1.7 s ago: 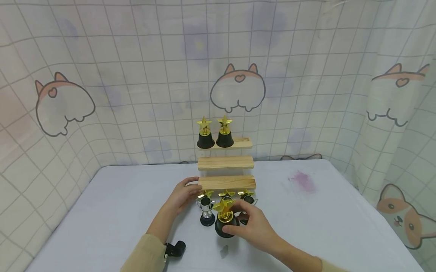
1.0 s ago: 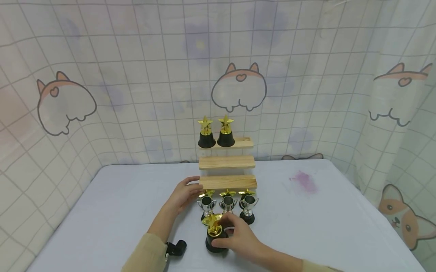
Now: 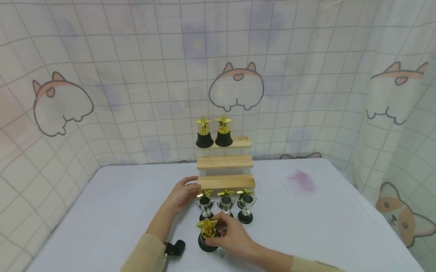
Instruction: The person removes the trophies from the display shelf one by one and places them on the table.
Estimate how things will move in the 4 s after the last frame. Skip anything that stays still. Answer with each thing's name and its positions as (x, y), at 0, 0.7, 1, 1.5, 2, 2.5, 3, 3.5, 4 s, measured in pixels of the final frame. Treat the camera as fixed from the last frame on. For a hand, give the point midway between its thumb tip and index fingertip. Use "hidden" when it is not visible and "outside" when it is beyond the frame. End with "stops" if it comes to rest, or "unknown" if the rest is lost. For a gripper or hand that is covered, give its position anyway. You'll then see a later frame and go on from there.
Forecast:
right hand: (207, 227) (204, 225) (209, 223) (218, 214) (224, 188) (228, 165) (229, 146) (229, 136) (226, 131)

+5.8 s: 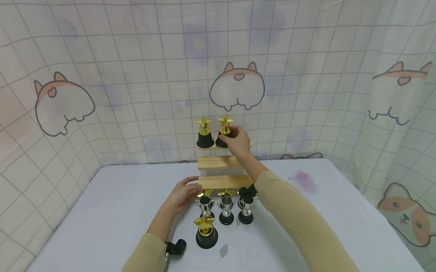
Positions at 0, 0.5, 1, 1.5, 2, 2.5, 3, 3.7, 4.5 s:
gold star trophy with black base: (225, 133) (225, 135) (226, 141) (227, 156) (231, 174) (233, 191) (235, 205) (231, 227) (229, 232)
right hand: (223, 131) (224, 133) (225, 139) (226, 155) (229, 172) (230, 188) (232, 200) (230, 221) (226, 226)

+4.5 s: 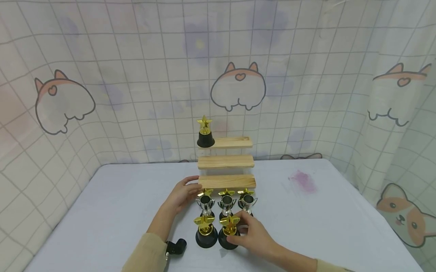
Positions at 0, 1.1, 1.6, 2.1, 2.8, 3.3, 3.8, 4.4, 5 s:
right hand: (227, 225) (231, 222) (244, 219) (253, 200) (248, 179) (243, 157) (227, 142) (215, 133) (206, 132)

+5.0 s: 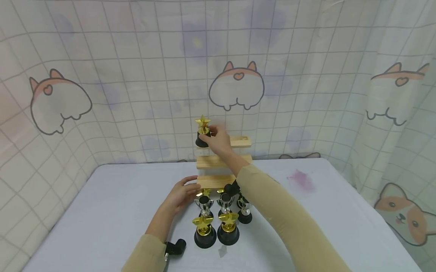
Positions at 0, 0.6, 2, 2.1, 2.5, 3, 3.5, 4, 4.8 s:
gold star trophy with black base: (203, 133) (202, 132) (216, 131) (218, 132) (224, 140) (236, 154) (242, 165) (252, 176) (261, 208)
right hand: (205, 132) (202, 131) (215, 130) (218, 130) (223, 138) (233, 151) (239, 162) (248, 173) (257, 202)

